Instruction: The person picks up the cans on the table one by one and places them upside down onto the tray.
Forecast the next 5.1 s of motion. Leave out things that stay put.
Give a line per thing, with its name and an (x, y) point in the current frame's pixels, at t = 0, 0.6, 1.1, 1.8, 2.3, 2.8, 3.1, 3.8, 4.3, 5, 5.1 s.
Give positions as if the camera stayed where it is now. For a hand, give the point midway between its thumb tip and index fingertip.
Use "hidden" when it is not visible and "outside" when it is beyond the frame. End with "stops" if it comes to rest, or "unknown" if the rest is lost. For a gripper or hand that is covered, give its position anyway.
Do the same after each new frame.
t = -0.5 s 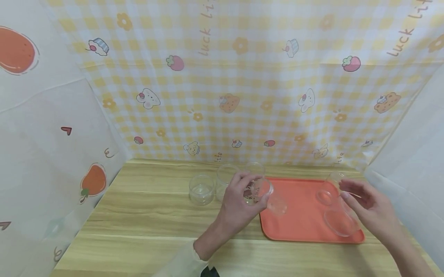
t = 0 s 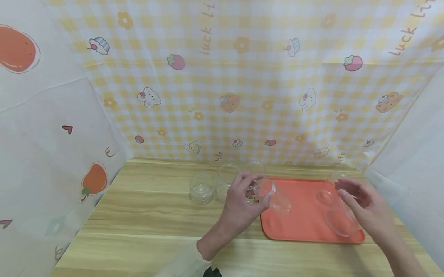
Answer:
tall narrow clear plastic can: (273, 195) (276, 195) (278, 194) (283, 193) (285, 192) (286, 190) (288, 190) (290, 190) stops
left hand: (268, 188) (269, 186) (269, 184) (273, 185) (273, 182) (272, 181) (273, 181) stops
right hand: (338, 188) (333, 187) (331, 187) (328, 189) (325, 190) (322, 191) (321, 191) (318, 190) (315, 190) (311, 188) (310, 187)

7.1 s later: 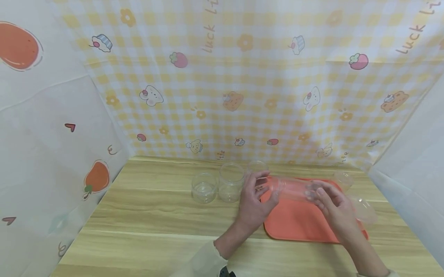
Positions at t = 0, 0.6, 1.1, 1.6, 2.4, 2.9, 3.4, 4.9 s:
tall narrow clear plastic can: (296, 189) (299, 189) (302, 188) (305, 187) (311, 183) (314, 181) (315, 180) (316, 186)
left hand: (273, 182) (268, 182) (258, 183) (250, 183) (227, 173) (214, 173) (209, 178) (207, 181)
right hand: (314, 188) (317, 188) (320, 187) (322, 186) (329, 180) (330, 179) (330, 174) (315, 175)

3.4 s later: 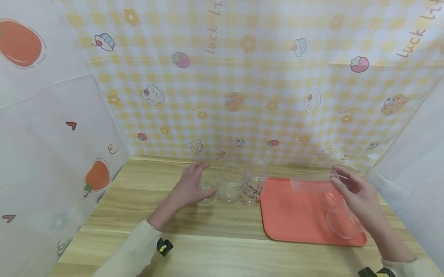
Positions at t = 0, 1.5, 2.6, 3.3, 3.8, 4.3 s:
right hand: (330, 175) (315, 176) (310, 176) (310, 174) (312, 176) (311, 177)

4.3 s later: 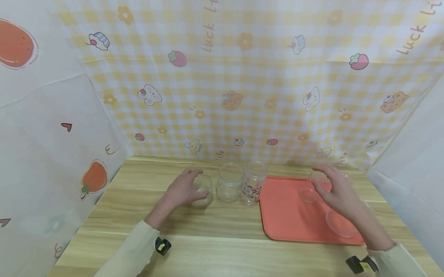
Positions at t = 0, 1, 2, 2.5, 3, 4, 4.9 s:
short wide clear plastic can: (201, 190) (198, 187) (199, 177) (202, 173) (208, 170) (221, 168) (226, 169)
left hand: (203, 183) (196, 176) (191, 166) (192, 163) (199, 161) (210, 161) (214, 162)
right hand: (311, 177) (310, 179) (307, 175) (305, 170) (300, 169) (289, 169) (284, 167)

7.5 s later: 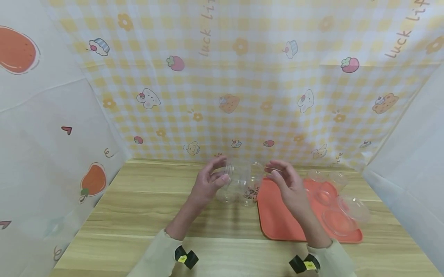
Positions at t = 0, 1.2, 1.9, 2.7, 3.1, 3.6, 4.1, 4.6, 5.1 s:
short wide clear plastic can: (238, 175) (247, 176) (252, 177) (252, 178) (254, 178) (258, 179) (264, 181) (270, 182) (275, 182)
left hand: (225, 167) (233, 169) (238, 170) (239, 171) (239, 172) (235, 172) (230, 170) (226, 168) (226, 167)
right hand: (269, 168) (266, 169) (259, 171) (256, 173) (257, 173) (261, 172) (266, 172) (273, 171) (277, 172)

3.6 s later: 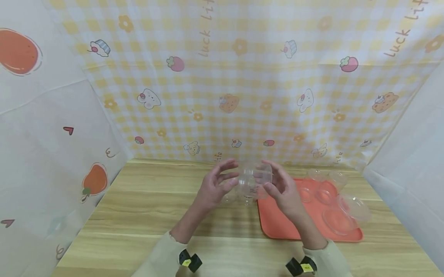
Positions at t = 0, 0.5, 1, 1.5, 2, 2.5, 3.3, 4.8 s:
short wide clear plastic can: (257, 178) (264, 180) (269, 181) (275, 181) (279, 182) (285, 183) (290, 184) (300, 187)
left hand: (234, 171) (230, 170) (226, 167) (226, 167) (227, 168) (230, 171) stops
right hand: (260, 172) (266, 171) (272, 170) (276, 171) (282, 172) (290, 173) (296, 176) (305, 181)

